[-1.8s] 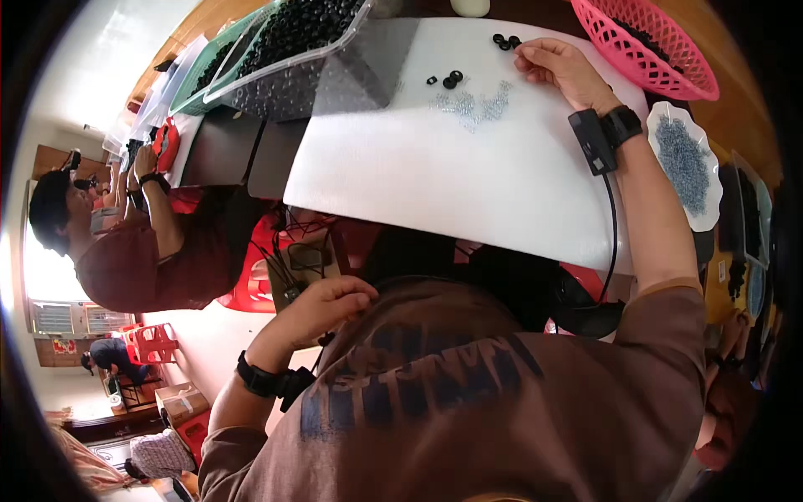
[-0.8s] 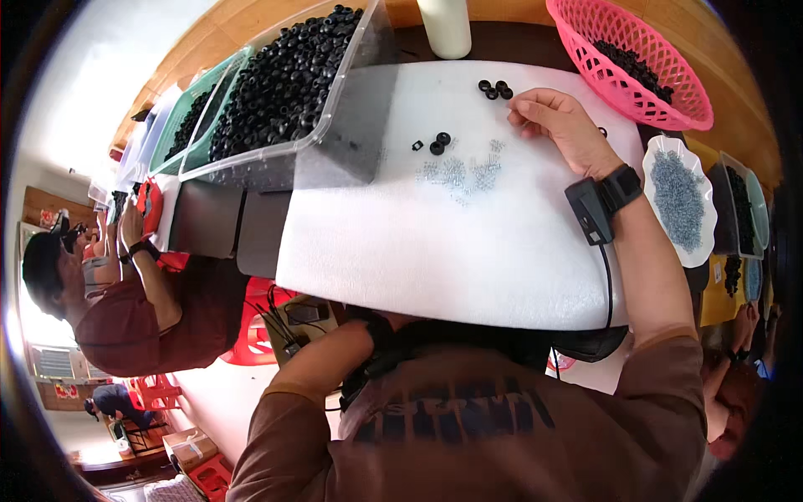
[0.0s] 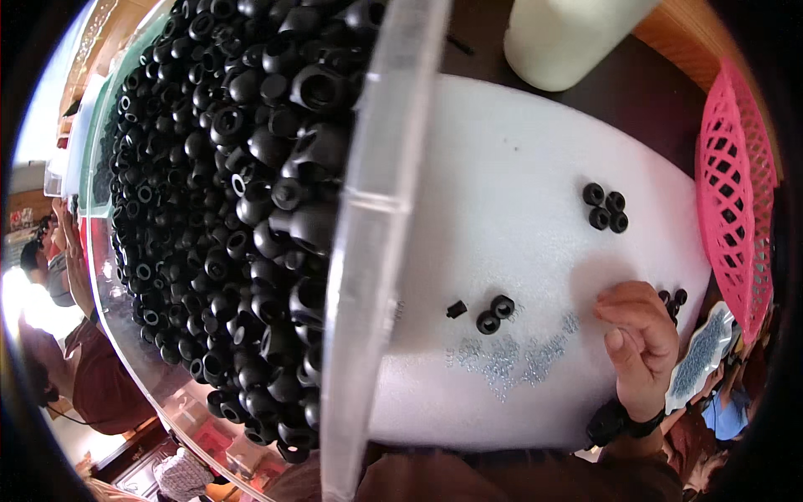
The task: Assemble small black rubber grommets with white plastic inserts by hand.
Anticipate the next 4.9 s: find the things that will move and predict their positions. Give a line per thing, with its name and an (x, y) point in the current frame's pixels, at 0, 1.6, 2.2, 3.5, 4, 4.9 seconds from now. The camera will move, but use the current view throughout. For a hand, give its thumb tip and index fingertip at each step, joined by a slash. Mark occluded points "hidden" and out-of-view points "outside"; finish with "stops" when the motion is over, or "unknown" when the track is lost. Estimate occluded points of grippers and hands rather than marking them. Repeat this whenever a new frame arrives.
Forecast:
left hand: (456, 310)/(460, 303) (473, 308)/(478, 291) (473, 306)/(478, 294) (436, 343)/(443, 323) (422, 389)/(428, 367) (483, 358)/(485, 335)
right hand: (604, 336)/(604, 314) (611, 291)/(602, 281) (609, 326)/(609, 305) (611, 318)/(605, 306) (600, 307)/(593, 294) (595, 296)/(583, 285)

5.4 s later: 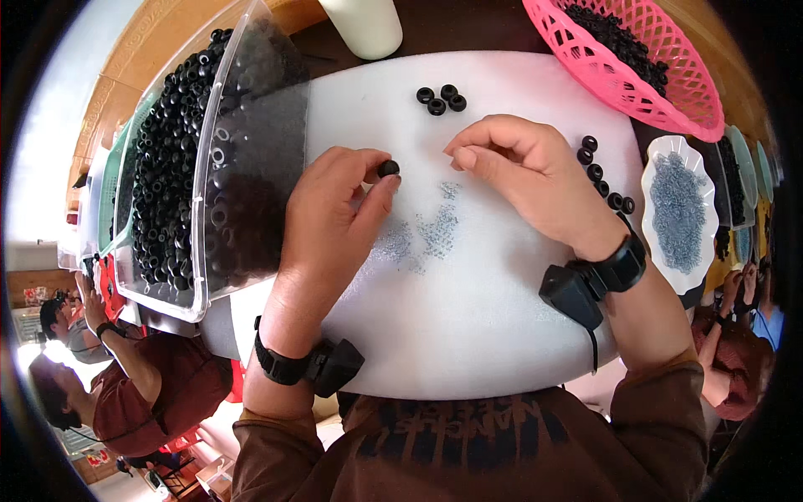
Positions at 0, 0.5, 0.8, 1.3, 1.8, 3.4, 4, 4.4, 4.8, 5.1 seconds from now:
black round grommet: (388, 169) (436, 235) (445, 234) (447, 247) (488, 120) (448, 195) (472, 152) (482, 138) (490, 120) (493, 118)
black round grommet: (371, 204) (371, 204) (371, 204) (371, 204) hidden hidden (377, 203) (419, 195) stops
left hand: (384, 190)/(384, 170) (418, 248)/(413, 207) (431, 256)/(425, 205) (430, 258)/(411, 200) (373, 183)/(377, 170) (405, 221)/(431, 194) (376, 212)/(370, 201) (351, 176)/(357, 148) (408, 271)/(425, 227) (383, 242)/(385, 195)
right hand: (462, 161)/(455, 161) (456, 244)/(437, 204) (461, 262)/(446, 216) (461, 275)/(431, 224) (510, 112)/(482, 110) (460, 194)/(435, 190) (490, 133)/(459, 150) (501, 122)/(465, 138) (508, 110)/(472, 125) (517, 107)/(483, 120)

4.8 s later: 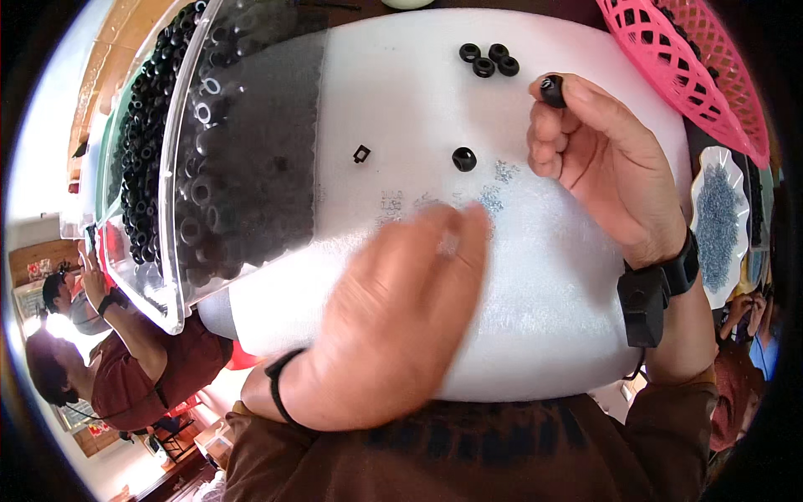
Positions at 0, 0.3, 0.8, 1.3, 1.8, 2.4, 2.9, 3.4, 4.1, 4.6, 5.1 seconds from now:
black round grommet: (553, 90) (558, 90) (550, 128) (532, 177) (522, 184) (519, 190) (515, 197) (517, 200) (516, 205) (513, 197) (507, 193)
small black square insert: (361, 154) (361, 154) (414, 161) (524, 184) (497, 177) (489, 190) (493, 195) (494, 200) (483, 208) (470, 196) (465, 189)
left hand: (436, 266)/(463, 214) (407, 228)/(415, 170) (355, 170)/(365, 141) (502, 205)/(480, 166) (478, 203)/(483, 146) (462, 213)/(457, 159) (468, 218)/(473, 170) (464, 217)/(475, 174) (466, 229)/(470, 186) (448, 213)/(451, 172) (439, 205)/(444, 165)
right hand: (576, 83)/(529, 93) (586, 81)/(543, 90) (586, 108)/(521, 122) (569, 159)/(505, 158) (560, 178)/(493, 169) (561, 183)/(491, 174) (553, 189)/(490, 181) (554, 193)/(491, 184) (554, 197)/(493, 214) (547, 194)/(488, 197) (538, 207)/(489, 185)

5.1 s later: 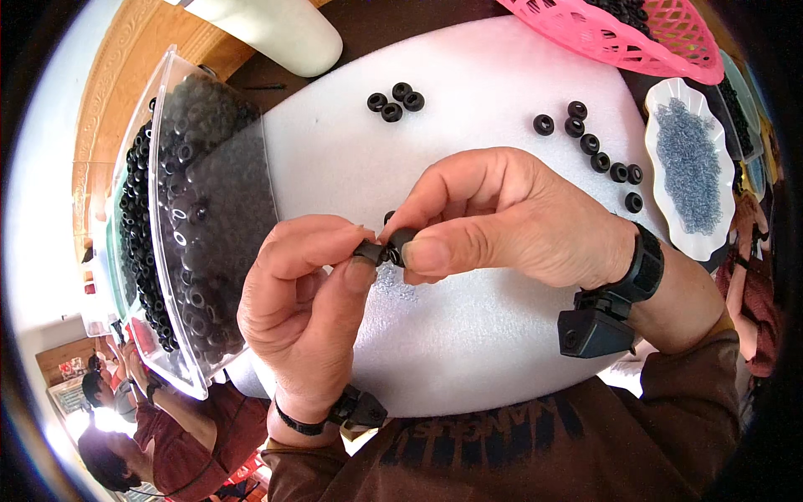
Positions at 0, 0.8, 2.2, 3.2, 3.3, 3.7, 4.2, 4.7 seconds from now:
small black square insert: (369, 252) (379, 252) (384, 247) (393, 250) (393, 249) (393, 244) (393, 236) (386, 242)
left hand: (362, 266)/(347, 239) (377, 265)/(357, 242) (383, 269)/(370, 234) (390, 263)/(368, 228) (387, 267)/(372, 228) (385, 260)/(378, 225) (389, 261)/(370, 211) (363, 256)/(365, 220)
right hand: (424, 253)/(392, 240) (418, 259)/(385, 232) (419, 275)/(398, 243) (425, 275)/(399, 237) (425, 267)/(400, 236) (423, 247)/(399, 233) (432, 229)/(397, 226) (428, 243)/(397, 225)

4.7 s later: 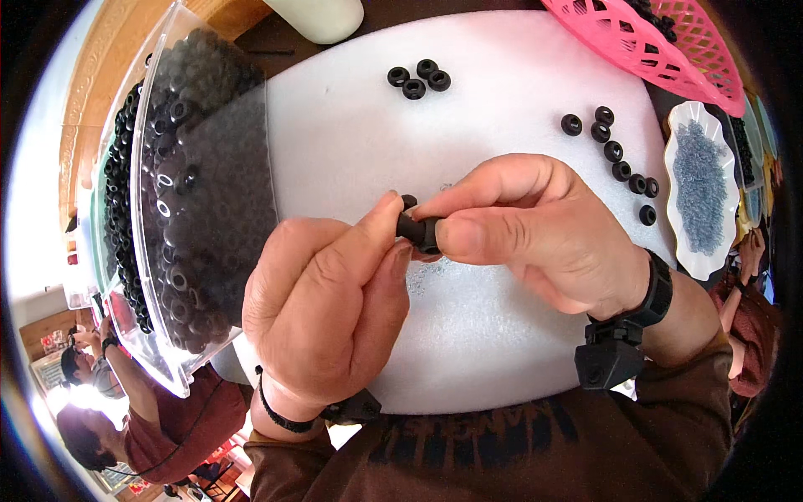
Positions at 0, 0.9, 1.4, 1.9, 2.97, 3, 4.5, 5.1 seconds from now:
black round grommet: (430, 235) (431, 219) (428, 225) (422, 222) hidden hidden (449, 229) (442, 254)
small black square insert: (409, 228) (408, 215) (397, 233) (393, 224) hidden hidden hidden (428, 235)
left hand: (378, 241)/(390, 201) (399, 230)/(397, 188) (398, 247)/(395, 205) (406, 240)/(387, 196) (423, 248)/(412, 221) (425, 250)/(414, 221) (449, 237)/(413, 191) (438, 262)/(404, 196)
right hand: (463, 234)/(426, 210) (455, 226)/(429, 199) (458, 222)/(427, 218) (447, 223)/(424, 208) (452, 247)/(414, 248) (452, 245)/(414, 247) (461, 225)/(423, 223) (479, 212)/(421, 233)

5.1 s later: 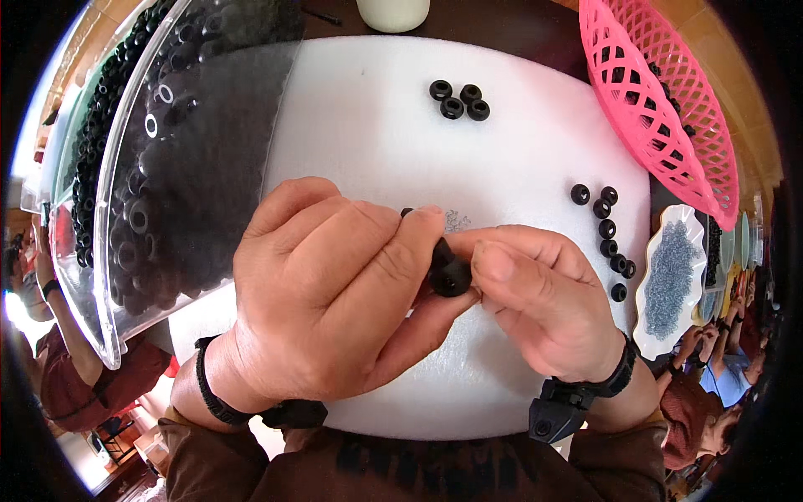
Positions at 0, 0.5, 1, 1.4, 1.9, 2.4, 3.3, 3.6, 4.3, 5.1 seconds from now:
black round grommet: (450, 277) (454, 277) (456, 280) (463, 288) (462, 283) (466, 283) (474, 294) (454, 297) (468, 263) (441, 247)
small black square insert: (442, 254) (447, 256) (454, 260) (462, 269) (458, 263) (466, 264) hidden hidden (458, 246) (435, 236)
left hand: (433, 283)/(431, 206) (446, 284)/(434, 213) (451, 284)/(435, 220) (457, 293)/(433, 223) (458, 286)/(452, 217) (470, 290)/(461, 219) (475, 274)/(446, 287) (458, 267)/(444, 296) (452, 291)/(426, 219) (442, 255)/(464, 201)
right hand: (508, 246)/(433, 250) (504, 253)/(423, 274) (489, 245)/(431, 287) (494, 251)/(426, 289) (498, 248)/(435, 287) (504, 252)/(424, 277) (506, 239)/(440, 305) (494, 267)/(442, 319) (515, 236)/(437, 295) (501, 215)/(423, 251)

